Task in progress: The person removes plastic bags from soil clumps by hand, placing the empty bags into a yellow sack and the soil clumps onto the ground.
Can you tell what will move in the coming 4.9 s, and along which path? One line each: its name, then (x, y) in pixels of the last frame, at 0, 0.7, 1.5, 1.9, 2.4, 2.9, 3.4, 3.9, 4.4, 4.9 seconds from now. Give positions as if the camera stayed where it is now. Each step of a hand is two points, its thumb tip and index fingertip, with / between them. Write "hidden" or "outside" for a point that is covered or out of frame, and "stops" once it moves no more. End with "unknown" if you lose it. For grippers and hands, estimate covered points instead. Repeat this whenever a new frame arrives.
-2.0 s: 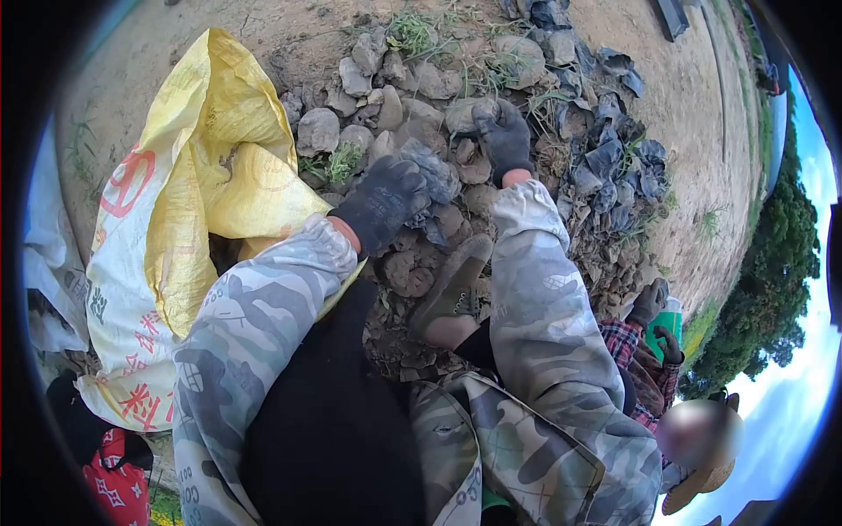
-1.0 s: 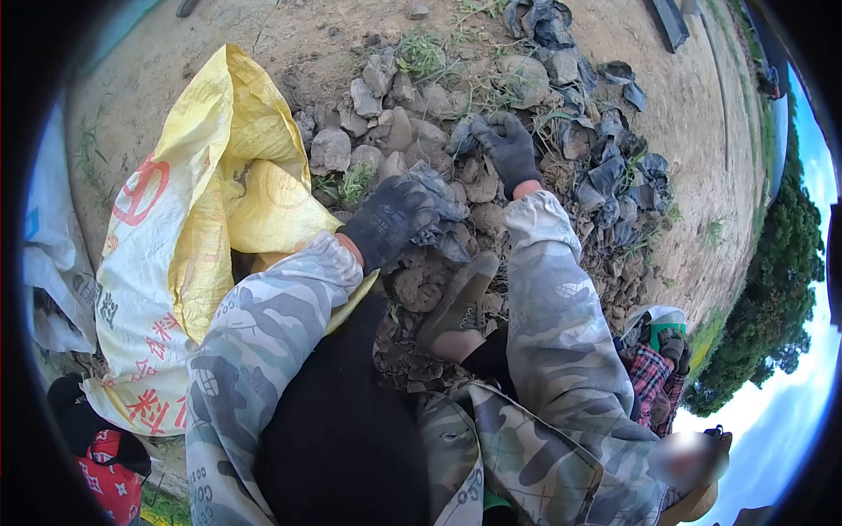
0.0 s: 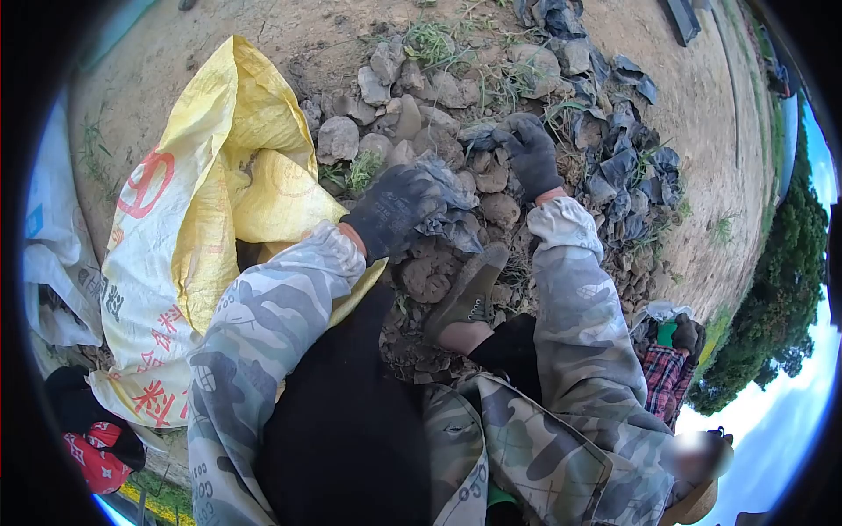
soil clump with grass: (428, 45) (428, 45) (428, 45) (428, 45) (400, 33) outside stops
gray plastic seedling bag: hidden hidden hidden hidden hidden (575, 118) (512, 121) (483, 130) (467, 135) (450, 166)
left hand: (418, 220)/(438, 201) (414, 221)/(437, 201) (436, 207)/(456, 165) (432, 221)/(444, 181) (415, 238)/(431, 197) (415, 224)/(431, 196) (421, 228)/(431, 198) (419, 232)/(429, 197) (422, 219)/(444, 192) (416, 222)/(446, 198)
right hand: (496, 136)/(503, 128) (493, 140)/(496, 125) (496, 159)/(496, 153) (507, 86)/(508, 86) outside (565, 117)/(595, 110) (539, 121)/(530, 114) (509, 130)/(523, 122) (478, 167)/(481, 159) (534, 200)/(546, 192)

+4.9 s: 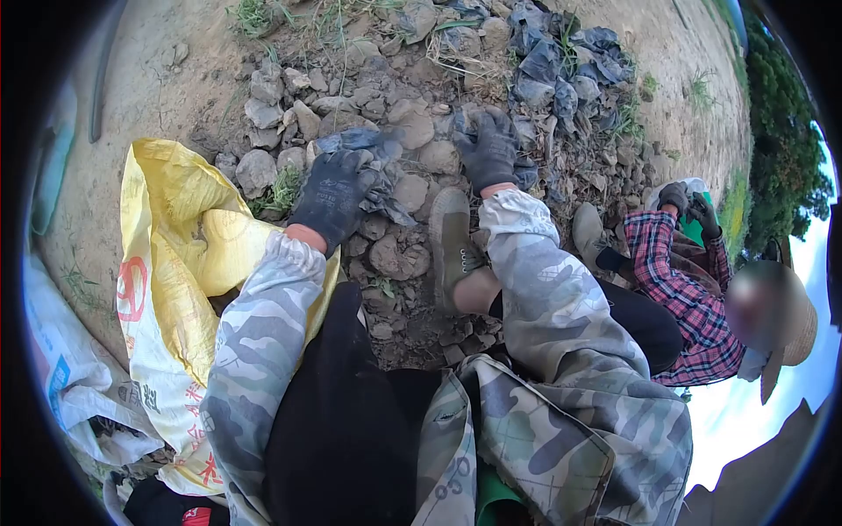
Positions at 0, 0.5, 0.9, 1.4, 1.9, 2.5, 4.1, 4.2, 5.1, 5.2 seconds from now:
bunch of crumpled gray plastic bags: (375, 171) (394, 189) (399, 177) (394, 173) (395, 177) (401, 181) (387, 172) stops
dark plastic seedling bag: (466, 124) (440, 128) (389, 148) hidden hidden hidden hidden hidden hidden hidden
dark plastic seedling bag: hidden hidden hidden (456, 131) (456, 129) (408, 138) hidden hidden hidden hidden
left hand: (352, 208)/(369, 173) (380, 218)/(400, 167) (383, 184)/(395, 154) (380, 206)/(395, 167) (376, 192)/(385, 172) (390, 188)/(400, 160) (374, 208)/(387, 178) (373, 210)/(388, 179) (377, 203)/(387, 175) (377, 198)/(386, 173)
right hand: (463, 133)/(471, 119) (456, 143)/(454, 132) (434, 152)/(436, 141) (471, 132)/(473, 131) (482, 124)/(477, 126) (420, 139)/(418, 137) (491, 123)/(478, 114) (495, 149)/(502, 140) (478, 120)/(477, 114) (476, 117)/(475, 114)

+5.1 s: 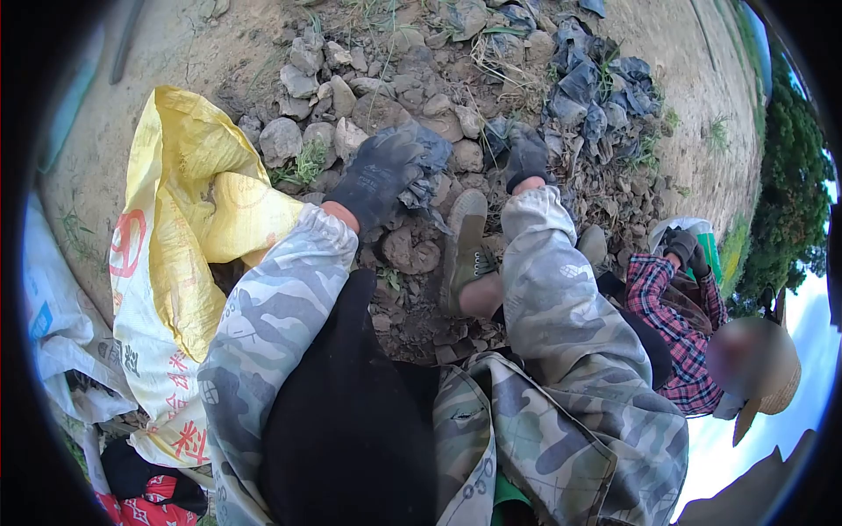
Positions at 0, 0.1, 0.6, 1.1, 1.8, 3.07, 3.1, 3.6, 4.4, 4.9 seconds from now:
yellow woven sack: (184, 252) (184, 252) (184, 252) (184, 252) (184, 252) (182, 277) (183, 277) (190, 322) (224, 283) (224, 283)
bunch of crumpled gray plastic bags: (421, 160) (423, 162) (421, 159) (420, 164) (415, 169) (237, 280) (236, 286) (215, 286) hidden hidden
gray plastic seedling bag: (499, 138) (500, 136) (500, 129) (480, 79) (447, 78) hidden hidden hidden hidden hidden
left hand: (402, 193)/(416, 167) (402, 188)/(416, 164) (396, 198)/(416, 169) (394, 191)/(412, 172) (380, 194)/(398, 166) (235, 302)/(231, 282) (237, 306)/(235, 287) (235, 283)/(222, 258) (207, 325)/(189, 299) (271, 349)/(250, 291)
right hand: (510, 128)/(510, 122) (509, 125)/(508, 122) (496, 114)/(504, 121) (484, 77)/(489, 69) (447, 77)/(451, 75) (299, 240)/(299, 210) (299, 240)/(300, 213) (300, 287)/(300, 260) (547, 272)/(547, 261) (508, 233)/(515, 224)

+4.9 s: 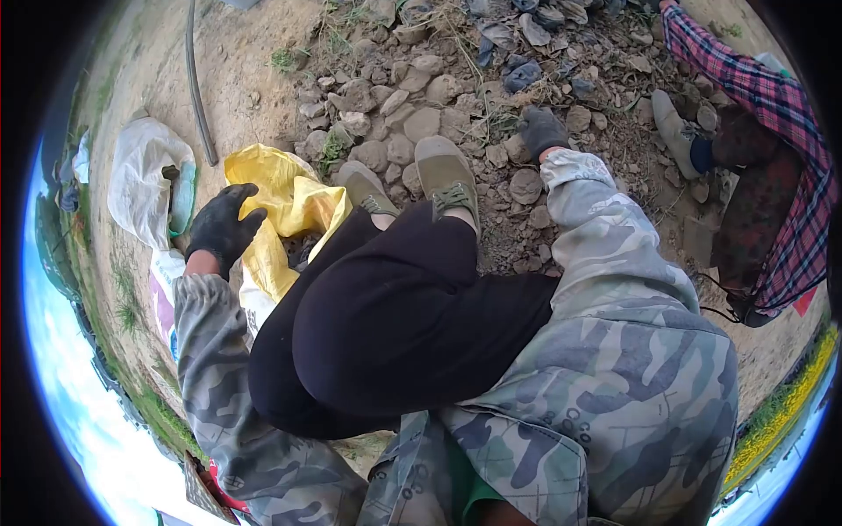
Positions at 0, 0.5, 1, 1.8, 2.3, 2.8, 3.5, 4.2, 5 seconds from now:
crumpled blue-gray plastic bags: (529, 121) (565, 150) (513, 115) (482, 135) (467, 128) (476, 130) (474, 130) (494, 130) (473, 130)
dusty gray plastic bag: hidden hidden hidden hidden hidden (524, 124) (548, 140) (545, 135) (481, 135)
left hand: (259, 215)/(251, 190) (314, 191)/(313, 160) (460, 129)/(446, 104) (486, 131)/(484, 132) (475, 129)/(482, 125) (483, 127)/(480, 127) (480, 128)/(482, 126) (497, 129)/(497, 126) (480, 133)/(478, 119)
right hand: (520, 129)/(529, 119) (579, 167)/(583, 152) (532, 133)/(530, 125) (488, 94)/(485, 83) (508, 127)/(495, 102) (532, 127)/(536, 103) (558, 139)/(562, 128) (560, 135)/(567, 127) (494, 106)/(496, 98)

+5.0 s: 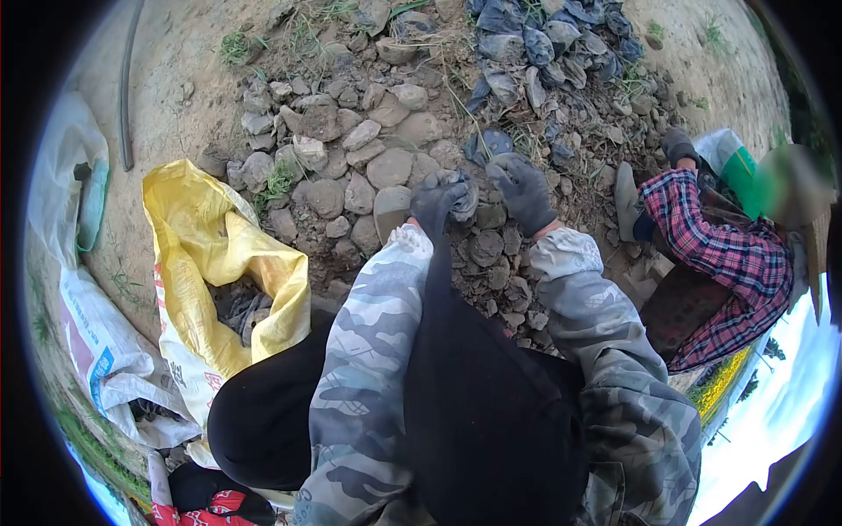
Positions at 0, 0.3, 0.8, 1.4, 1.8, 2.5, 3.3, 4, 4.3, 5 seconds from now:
blue-black plastic seedling bag: (488, 146) (483, 148) (485, 165) (496, 163) (507, 151) (454, 175) hidden hidden hidden hidden
long grass stalk: (471, 121) (471, 121) (471, 121) (471, 121) (471, 121) (471, 121) (349, 114) stops
left hand: (465, 199)/(464, 182) (464, 195)/(464, 182) (460, 195)/(463, 187) (450, 189)/(455, 181) (453, 187)/(458, 185) (452, 194)/(456, 180) (451, 186)/(450, 178) (453, 195)/(458, 179) (458, 187)/(463, 176) (460, 188)/(460, 179)
right hand: (490, 175)/(493, 165) (490, 145)/(503, 137) (504, 166)/(513, 160) (520, 174)/(526, 173) (530, 158)/(536, 161) (473, 144)/(481, 139) (390, 83)/(397, 61) (543, 186)/(541, 185) (539, 175)/(535, 175) (511, 181)/(522, 182)

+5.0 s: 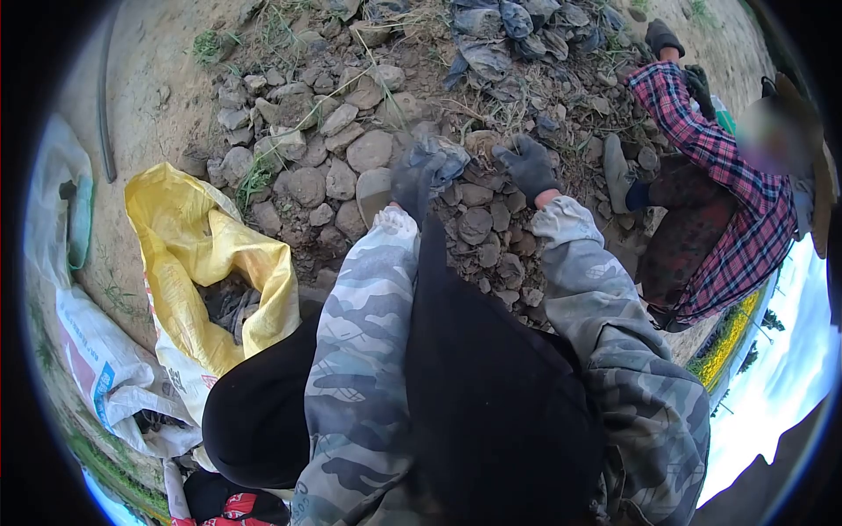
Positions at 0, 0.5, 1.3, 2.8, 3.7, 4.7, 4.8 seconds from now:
crumpled blue-gray plastic bags: (441, 159) (440, 162) (440, 161) (435, 169) (455, 157) stops
brown muddy plastic bag: (484, 149) (516, 180) (498, 158) (457, 144) hidden hidden hidden
tuft of dry grass: hidden hidden (518, 118) (518, 118) (512, 110) (547, 212) (550, 233)
left hand: (442, 160)/(442, 152) (437, 173)/(441, 159) (443, 162)/(439, 153) (439, 170)/(445, 158) (443, 172)/(440, 151) (439, 184)/(451, 167) (443, 187)/(451, 167)
right hand: (495, 153)/(507, 153) (536, 176)/(540, 180) (514, 183)/(518, 182) (473, 173)/(471, 166) (478, 132)/(516, 105) (549, 277)/(555, 273) (557, 295)/(561, 290)

